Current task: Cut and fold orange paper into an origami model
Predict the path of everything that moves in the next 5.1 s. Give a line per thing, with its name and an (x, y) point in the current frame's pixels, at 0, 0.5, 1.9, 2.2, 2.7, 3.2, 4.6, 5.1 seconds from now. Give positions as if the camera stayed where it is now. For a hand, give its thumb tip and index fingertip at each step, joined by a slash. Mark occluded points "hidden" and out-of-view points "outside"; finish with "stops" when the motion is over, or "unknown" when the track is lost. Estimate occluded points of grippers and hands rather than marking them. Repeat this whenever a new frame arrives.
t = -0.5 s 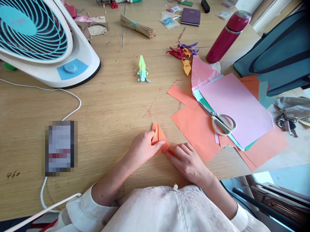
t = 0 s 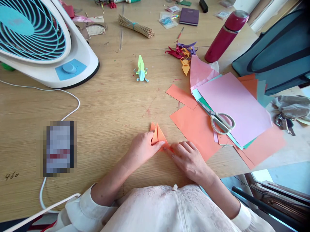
folded orange origami paper: (158, 137) (159, 137) (166, 149) (162, 143) (163, 144) stops
left hand: (162, 142)/(151, 146) (163, 143)/(151, 150) (163, 159)/(166, 145) (161, 153)/(160, 138) (166, 159)/(166, 140) (164, 159)/(165, 139) (168, 161)/(164, 139) (161, 151)/(164, 138)
right hand: (175, 154)/(163, 148) (177, 152)/(168, 146) (201, 153)/(193, 143) (176, 162)/(169, 152) (168, 159)/(165, 145) (160, 159)/(165, 139) (167, 156)/(171, 137) (168, 154)/(174, 134)

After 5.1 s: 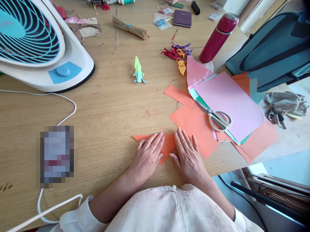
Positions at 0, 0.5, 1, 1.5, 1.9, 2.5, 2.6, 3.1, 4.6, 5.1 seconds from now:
folded orange origami paper: (165, 144) (165, 144) (161, 147) (164, 143) (170, 141) (172, 142) (172, 143) (168, 145) stops
left hand: (162, 151)/(164, 138) (166, 158)/(166, 139) (172, 108)/(176, 112) (166, 127)/(167, 133) (165, 138)/(167, 140) (164, 139)/(170, 139) (164, 139)/(171, 139) (165, 138)/(168, 138) (165, 137)/(171, 134) (165, 137)/(171, 134)
right hand: (170, 153)/(175, 133) (167, 160)/(167, 141) (178, 152)/(175, 138) (187, 138)/(190, 127) (184, 132)/(186, 125) (186, 136)/(185, 135) (184, 139)/(182, 136) (179, 150)/(171, 146) (182, 151)/(171, 146) (182, 158)/(172, 153)

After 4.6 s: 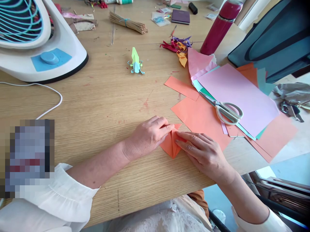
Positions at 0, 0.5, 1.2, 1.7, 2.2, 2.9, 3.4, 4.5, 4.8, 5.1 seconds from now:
left hand: (167, 131)/(174, 128) (167, 131)/(174, 128) (162, 129)/(173, 125) (161, 134)/(175, 127) (162, 132)/(174, 127) (162, 132)/(173, 127) (160, 132)/(171, 125) (158, 135)/(167, 128) (162, 136)/(173, 125) (166, 142)/(178, 131)
right hand: (188, 148)/(175, 142) (189, 156)/(176, 150) (190, 162)/(176, 157) (190, 162)/(176, 156) (189, 160)/(176, 155) (187, 158)/(174, 155) (187, 158)/(175, 156) (186, 159)/(176, 158) stops

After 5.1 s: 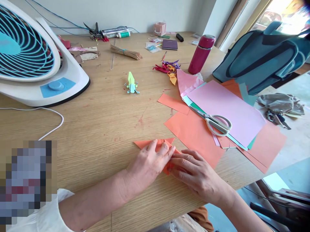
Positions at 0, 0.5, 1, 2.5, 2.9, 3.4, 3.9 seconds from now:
folded orange origami paper: (168, 155) (168, 155) (168, 156) (159, 152) (160, 152) (163, 155) (165, 156)
left hand: (160, 157)/(172, 145) (159, 156)/(173, 147) (159, 160)/(173, 151) (163, 142)/(156, 131) (153, 139)/(155, 137) (154, 155)/(159, 157) (160, 164)/(163, 162)
right hand: (179, 174)/(170, 173) (186, 176)/(171, 173) (186, 159)/(173, 151) (175, 149)/(164, 151) (175, 151)/(166, 151) (176, 152)/(167, 151) (173, 158)/(169, 150)

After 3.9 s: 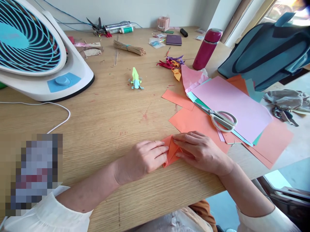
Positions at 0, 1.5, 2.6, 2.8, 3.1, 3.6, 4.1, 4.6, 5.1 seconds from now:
left hand: (165, 157)/(168, 156) (166, 165)/(168, 166) (161, 171)/(170, 168) (162, 171)/(172, 169) (162, 170)/(173, 169) (157, 163)/(171, 164) (153, 151)/(171, 148) (148, 148)/(169, 144) (159, 160)/(172, 145)
right hand: (178, 152)/(173, 145) (182, 155)/(173, 154) (187, 162)/(173, 158) (186, 162)/(173, 158) (182, 175)/(171, 170) (182, 183)/(170, 170) (179, 181)/(169, 172) stops

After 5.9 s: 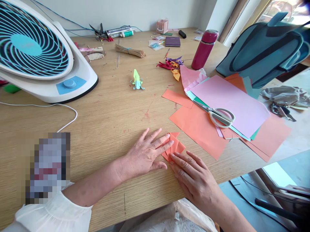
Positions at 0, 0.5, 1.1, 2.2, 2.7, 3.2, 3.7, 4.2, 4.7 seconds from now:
left hand: (168, 170)/(173, 143) (168, 168)/(173, 143) (167, 170)/(172, 140) (171, 161)/(169, 135) (167, 162)/(169, 136) (159, 161)/(167, 140) (152, 157)/(161, 146) (154, 145)/(161, 141) (150, 154)/(168, 152)

